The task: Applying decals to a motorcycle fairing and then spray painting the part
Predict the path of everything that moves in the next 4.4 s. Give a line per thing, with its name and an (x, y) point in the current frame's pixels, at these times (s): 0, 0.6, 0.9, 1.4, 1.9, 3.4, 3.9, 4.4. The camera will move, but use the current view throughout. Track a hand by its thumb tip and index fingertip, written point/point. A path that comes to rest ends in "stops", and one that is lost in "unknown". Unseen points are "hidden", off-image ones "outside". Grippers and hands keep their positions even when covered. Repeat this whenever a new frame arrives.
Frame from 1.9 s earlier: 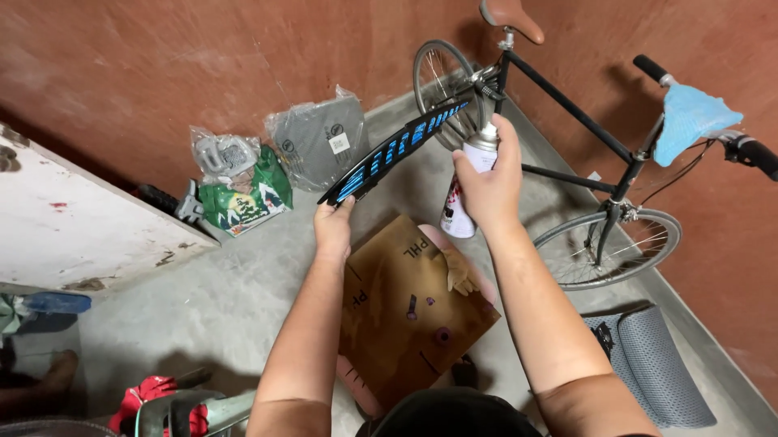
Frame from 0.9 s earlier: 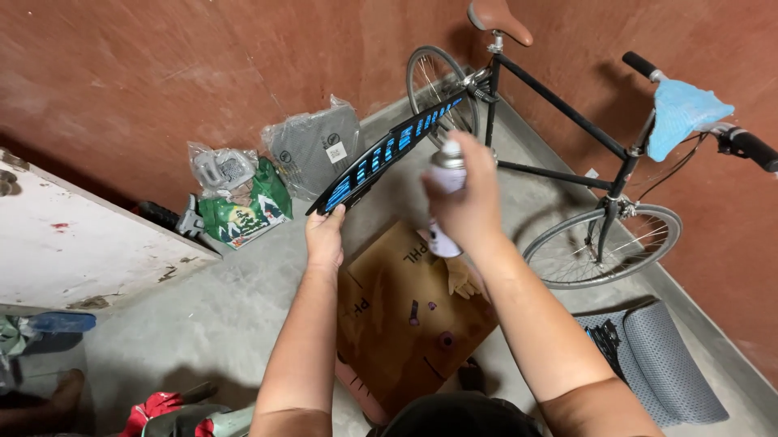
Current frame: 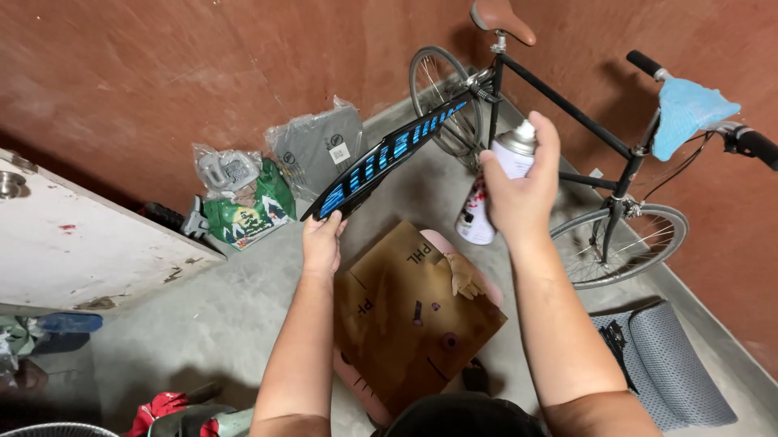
black fairing with blue decals: (379, 161) (362, 176) (360, 179) (355, 178) (331, 176) (339, 202) (318, 166) (294, 161)
white spray paint can: (495, 186) (498, 191) (456, 220) (507, 186) (532, 219) (535, 280) stops
left hand: (340, 211)/(331, 200) (318, 223)/(308, 209) (318, 221)/(306, 208) (311, 220)/(300, 210) (305, 232)/(299, 230) (288, 253)/(288, 241) (301, 232)/(291, 221) (299, 226)/(297, 233)
right hand: (484, 155)/(535, 113) (483, 160)/(521, 119) (430, 198)/(454, 150) (498, 153)/(537, 116) (524, 192)/(573, 153) (527, 255)/(557, 225) stops

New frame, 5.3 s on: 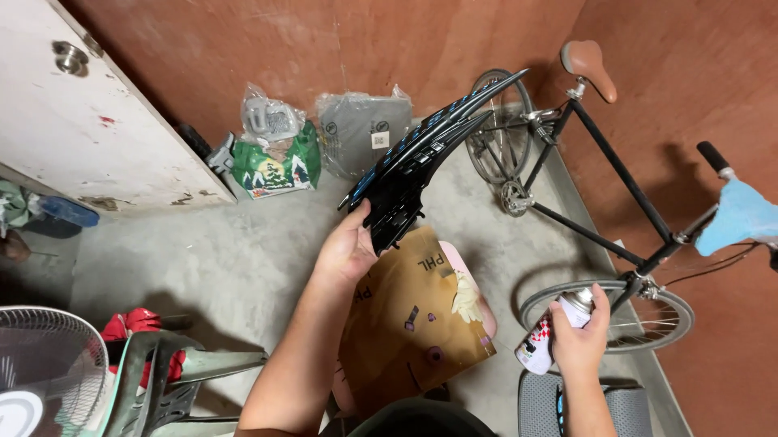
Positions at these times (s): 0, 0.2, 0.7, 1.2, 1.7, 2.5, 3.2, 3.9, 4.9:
black fairing with blue decals: (413, 164) (418, 166) (432, 168) (455, 161) (443, 151) (437, 150) (433, 151) (447, 158) (431, 159)
white spray paint can: (553, 333) (554, 334) (548, 316) (520, 248) (514, 237) (487, 240) (531, 224) (529, 256) (530, 232)
left hand: (369, 200)/(384, 195) (372, 200)/(387, 196) (390, 199)/(381, 196) (407, 196)/(396, 202) (402, 187)/(394, 193) (396, 191)/(388, 194) (391, 191)/(381, 197) (388, 198)/(376, 209) (384, 203)/(376, 207)
right hand: (557, 305)/(596, 288) (556, 307)/(591, 288) (547, 288)/(586, 267) (509, 221)/(552, 191) (505, 207)/(547, 178) (474, 210)/(508, 177) (526, 193)/(579, 163) (516, 227)/(573, 195) (522, 200)/(571, 170)

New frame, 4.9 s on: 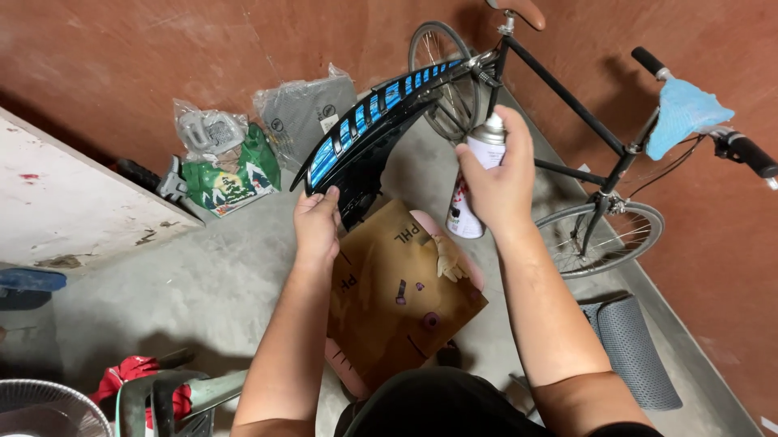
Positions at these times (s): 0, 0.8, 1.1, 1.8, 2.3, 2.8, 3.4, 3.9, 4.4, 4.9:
black fairing with blue decals: (368, 130) (370, 123) (370, 122) (359, 124) (357, 125) (355, 114) (363, 95) (366, 103) (367, 100) (378, 118)
white spray paint can: (477, 180) (471, 194) (457, 179) (417, 203) (488, 177) (529, 229) (524, 257) stops
left hand: (334, 187)/(326, 194) (336, 183)/(327, 179) (327, 189)/(321, 198) (321, 190)/(314, 201) (317, 188)/(311, 201) (312, 184)/(302, 189) (307, 174)/(291, 161) (310, 178)/(296, 160) (314, 175)/(297, 159) (321, 184)/(307, 166)
right hand: (461, 149)/(499, 106) (451, 173)/(490, 128) (436, 153)/(468, 106) (386, 183)/(400, 134) (472, 147)/(523, 99) (518, 206)/(570, 165) (512, 232)/(552, 196) stops

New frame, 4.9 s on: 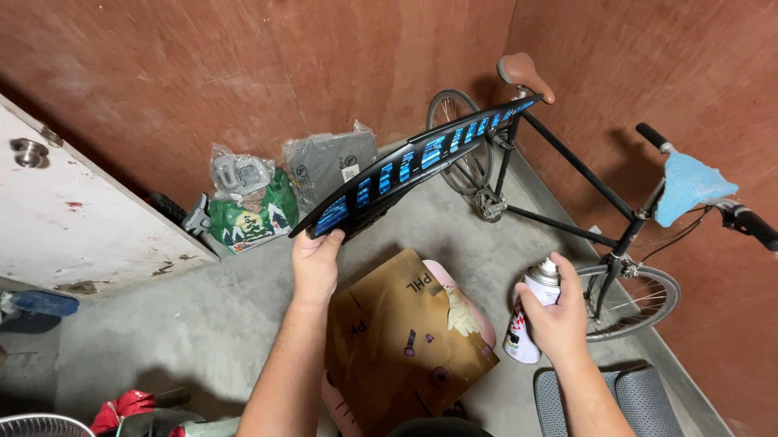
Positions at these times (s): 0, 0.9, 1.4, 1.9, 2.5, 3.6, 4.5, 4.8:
black fairing with blue decals: (401, 174) (388, 191) (365, 191) (347, 169) (387, 139) (389, 135) (374, 130) (368, 121)
white spray paint can: (532, 313) (531, 314) (535, 315) (533, 316) (537, 319) (577, 353) (570, 347) (570, 346)
left hand: (344, 229)/(334, 212) (343, 236)/(340, 222) (335, 234)/(326, 239) (322, 223)/(307, 238) (313, 160)/(292, 169) (313, 70)/(278, 58) (297, 69)/(267, 61) (290, 71)/(260, 63)
right hand: (520, 288)/(556, 256) (519, 288)/(553, 257) (522, 289)/(556, 256) (526, 289)/(556, 258) (531, 293)/(562, 261) (573, 322)/(609, 297) (566, 316)/(601, 291) (566, 315)/(601, 290)

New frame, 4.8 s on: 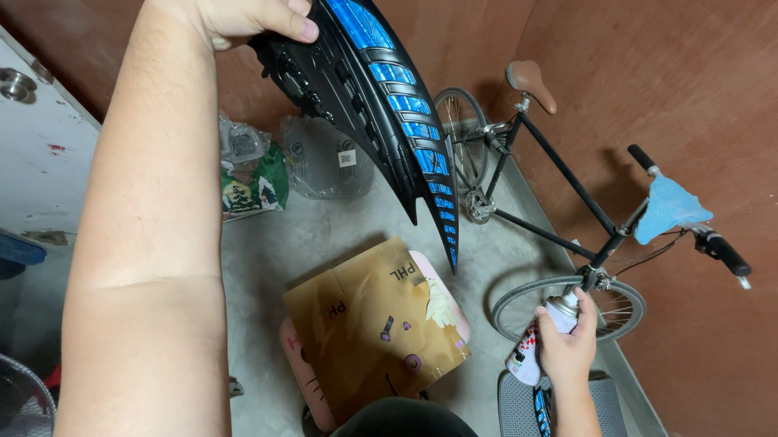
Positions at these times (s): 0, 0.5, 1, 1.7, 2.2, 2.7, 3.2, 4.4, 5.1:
black fairing with blue decals: (381, 97) (371, 97) (368, 88) (379, 87) (387, 100) (387, 108) (380, 113) (458, 151) (453, 160)
white spray paint can: (542, 341) (540, 337) (541, 333) (540, 333) (535, 336) (536, 337) (534, 338) (523, 329) (520, 330)
left hand: (310, 34)/(281, 20) (300, 34)/(272, 21) (310, 36)/(302, 28) (316, 41)/(339, 27) (307, 58)/(333, 27) (307, 70)/(328, 36) (300, 73)/(317, 43) (373, 220)/(367, 194) (369, 229)/(358, 211)
right hand: (542, 312)/(578, 292) (540, 309)/(575, 290) (540, 306)/(574, 286) (537, 307)/(572, 285) (535, 307)/(568, 286) (534, 309)/(567, 287) (533, 309)/(566, 287) (517, 304)/(548, 279) (513, 303)/(543, 279)

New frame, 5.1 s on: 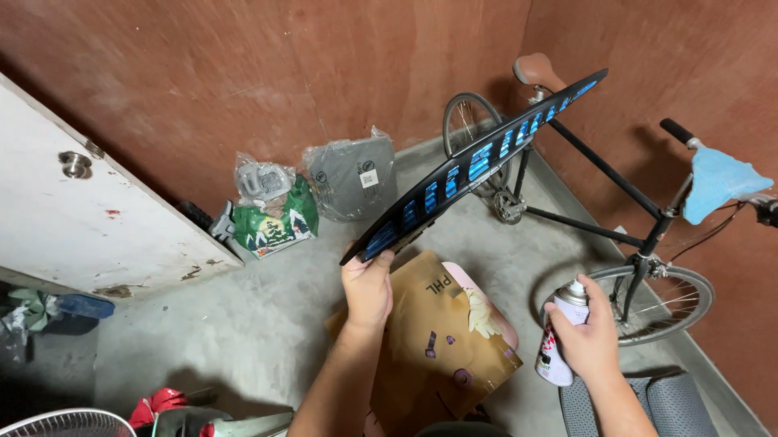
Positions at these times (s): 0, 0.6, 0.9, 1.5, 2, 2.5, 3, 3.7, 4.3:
black fairing with blue decals: (464, 171) (460, 172) (460, 171) (427, 160) (421, 163) (431, 174) (414, 173) (402, 189) (381, 287)
white spray paint can: (563, 335) (563, 335) (562, 336) (561, 335) (557, 333) (557, 333) (558, 333) (558, 333) (521, 328)
left hand: (391, 251)/(377, 235) (394, 249)/(384, 223) (394, 250)/(382, 224) (388, 251)/(373, 226) (389, 252)/(373, 226) (391, 255)/(377, 230) (389, 246)/(378, 226) (388, 244)/(373, 230) (365, 328)/(361, 335)
right hand: (551, 307)/(580, 278) (552, 308)/(582, 279) (552, 308)/(581, 279) (551, 307)/(581, 279) (548, 305)/(578, 276) (547, 306)/(578, 275) (548, 307)/(581, 276) (549, 310)/(585, 278) (510, 332)/(526, 290)

